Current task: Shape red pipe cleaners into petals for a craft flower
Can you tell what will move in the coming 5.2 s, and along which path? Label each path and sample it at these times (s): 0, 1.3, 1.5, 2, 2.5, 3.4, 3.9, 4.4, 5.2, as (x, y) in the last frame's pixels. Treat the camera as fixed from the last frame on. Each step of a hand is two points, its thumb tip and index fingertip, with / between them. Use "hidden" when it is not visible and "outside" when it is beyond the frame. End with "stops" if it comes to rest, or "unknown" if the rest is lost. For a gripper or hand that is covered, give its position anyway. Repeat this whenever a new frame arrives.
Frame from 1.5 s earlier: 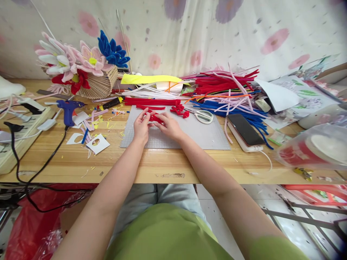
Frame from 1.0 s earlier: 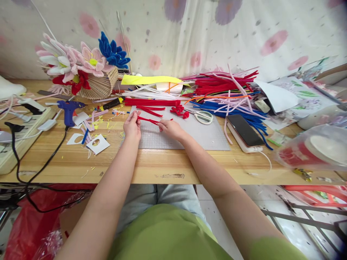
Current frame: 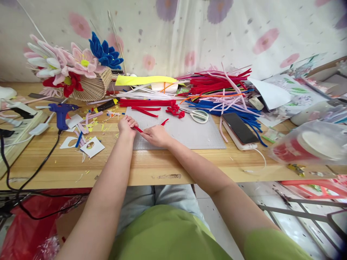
red pipe cleaner bunch: (145, 133) (146, 136) (149, 133) (157, 119) (159, 121) (149, 125) (151, 125) (153, 125) (154, 122)
left hand: (129, 115)/(127, 121) (113, 96)/(112, 99) (145, 128)/(144, 128) (155, 120)/(154, 125) (160, 122)/(160, 126) (149, 118)/(150, 119) (157, 122)/(153, 122) (160, 126)/(153, 121) (156, 122)/(156, 123)
right hand: (140, 134)/(145, 138) (140, 138)/(145, 141) (145, 136)/(150, 140) (160, 112)/(161, 117) (157, 115)/(159, 120) (156, 127)/(154, 120) (155, 127)/(153, 121) (158, 130)/(153, 120) (161, 121)/(163, 118)

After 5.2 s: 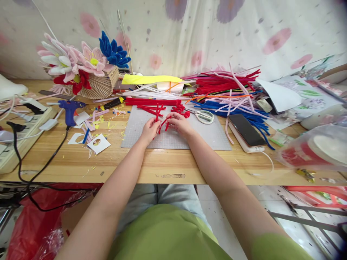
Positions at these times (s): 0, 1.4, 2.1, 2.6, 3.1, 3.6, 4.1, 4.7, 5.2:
red pipe cleaner bunch: (159, 121) (166, 118) (162, 121) (163, 123) (171, 121) (167, 126) (162, 126) (161, 127) (156, 122)
left hand: (162, 121)/(161, 122) (165, 122)/(165, 130) (168, 127)/(164, 134) (160, 118)/(158, 120) (165, 125)/(164, 122) (170, 127)/(165, 125) (163, 126)/(160, 123) (162, 118)/(161, 121) (152, 110)/(152, 115)
right hand: (167, 120)/(168, 117) (175, 114)/(176, 112) (161, 120)/(165, 121) (164, 119)/(167, 120) (174, 111)/(178, 114) (164, 118)/(168, 119) (163, 126)/(163, 120) (160, 124)/(162, 125) (160, 122)/(165, 128)

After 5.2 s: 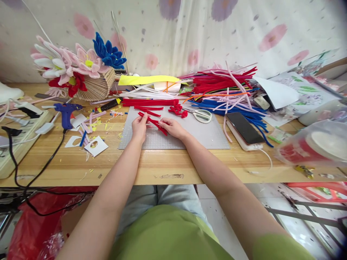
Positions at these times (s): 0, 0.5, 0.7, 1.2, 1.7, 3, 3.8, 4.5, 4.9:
red pipe cleaner bunch: (153, 123) (151, 123) (150, 123) (150, 122) (148, 122) (156, 125) (152, 125) (148, 122) (146, 122)
left hand: (148, 111)/(150, 115) (144, 113)/(145, 115) (142, 111)/(143, 114) (144, 108)/(147, 113) (137, 107)/(141, 112) (159, 125)/(157, 121) (155, 120)/(152, 119) (149, 115)/(147, 118) (144, 112)/(141, 120)
right hand: (157, 122)/(162, 128) (154, 125)/(157, 130) (154, 125)/(157, 130) (152, 121)/(158, 130) (151, 122)/(156, 131) (157, 123)/(160, 124) (158, 126)/(160, 123) (153, 129)/(155, 131) (150, 128)/(157, 135)

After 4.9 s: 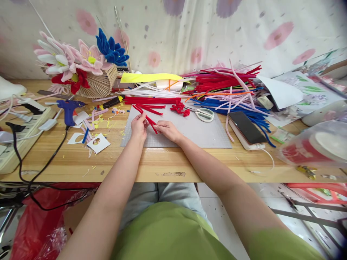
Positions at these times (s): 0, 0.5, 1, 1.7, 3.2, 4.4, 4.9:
red pipe cleaner bunch: (149, 120) (152, 119) (156, 123) (156, 123) (161, 124) (160, 121) (163, 117)
left hand: (147, 110)/(144, 117) (154, 112)/(151, 116) (160, 120)/(156, 118) (158, 115)/(155, 119) (164, 121)/(163, 124) (161, 121)/(162, 120) (162, 119)/(163, 121)
right hand: (153, 126)/(159, 133) (156, 127)/(161, 133) (156, 123)/(160, 124) (156, 123)/(159, 126) (164, 116)/(166, 113) (162, 116)/(166, 120) (164, 115)/(166, 117)

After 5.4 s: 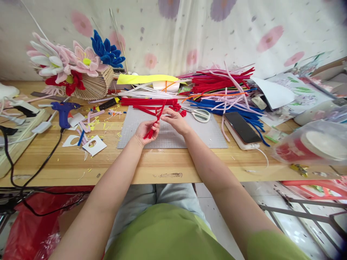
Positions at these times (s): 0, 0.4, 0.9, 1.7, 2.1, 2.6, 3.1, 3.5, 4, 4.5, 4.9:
red pipe cleaner bunch: (157, 121) (158, 123) (161, 121) (159, 120) (154, 124) (150, 126) (150, 126) (158, 128) (161, 124) (156, 121) (159, 124)
left hand: (157, 121)/(157, 121) (159, 123)/(160, 123) (161, 124)/(161, 125) (163, 122)/(162, 123) (156, 117)/(154, 119) (152, 115)/(150, 118) (152, 114)/(148, 119) (148, 113)/(146, 108) (160, 124)/(160, 123) (156, 120)/(156, 116) (157, 119)/(157, 117)
right hand: (161, 117)/(161, 117) (159, 118)/(163, 120) (162, 120)/(164, 121) (161, 119)/(164, 120) (157, 119)/(160, 121) (149, 123)/(151, 123) (147, 125)/(147, 125) (155, 127)/(156, 128) (160, 122)/(160, 124) (153, 122)/(153, 122) (156, 126)/(157, 129)

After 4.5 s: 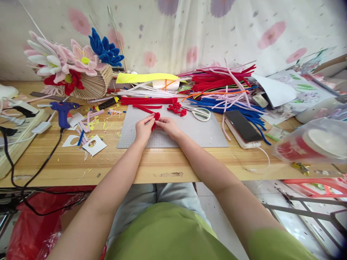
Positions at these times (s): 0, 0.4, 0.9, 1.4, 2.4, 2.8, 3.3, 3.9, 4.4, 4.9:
red pipe cleaner bunch: (156, 120) (158, 123) (158, 125) (158, 124) (156, 125) (157, 129) (157, 126) stops
left hand: (155, 119)/(156, 116) (157, 119)/(156, 116) (157, 117)/(157, 120) (157, 115)/(159, 115) (156, 115)/(156, 119) (159, 119)/(155, 122) (157, 115)/(153, 122) (158, 115)/(155, 120) (156, 121)/(153, 126) (156, 121)/(155, 126)
right hand: (152, 121)/(152, 121) (156, 125)/(156, 128) (156, 121)/(158, 128) (155, 118)/(157, 126) (153, 119)/(155, 127) (155, 123)/(156, 130) (154, 120)/(155, 129) (154, 124)/(154, 127) (155, 124)/(159, 131) (155, 121)/(161, 129)

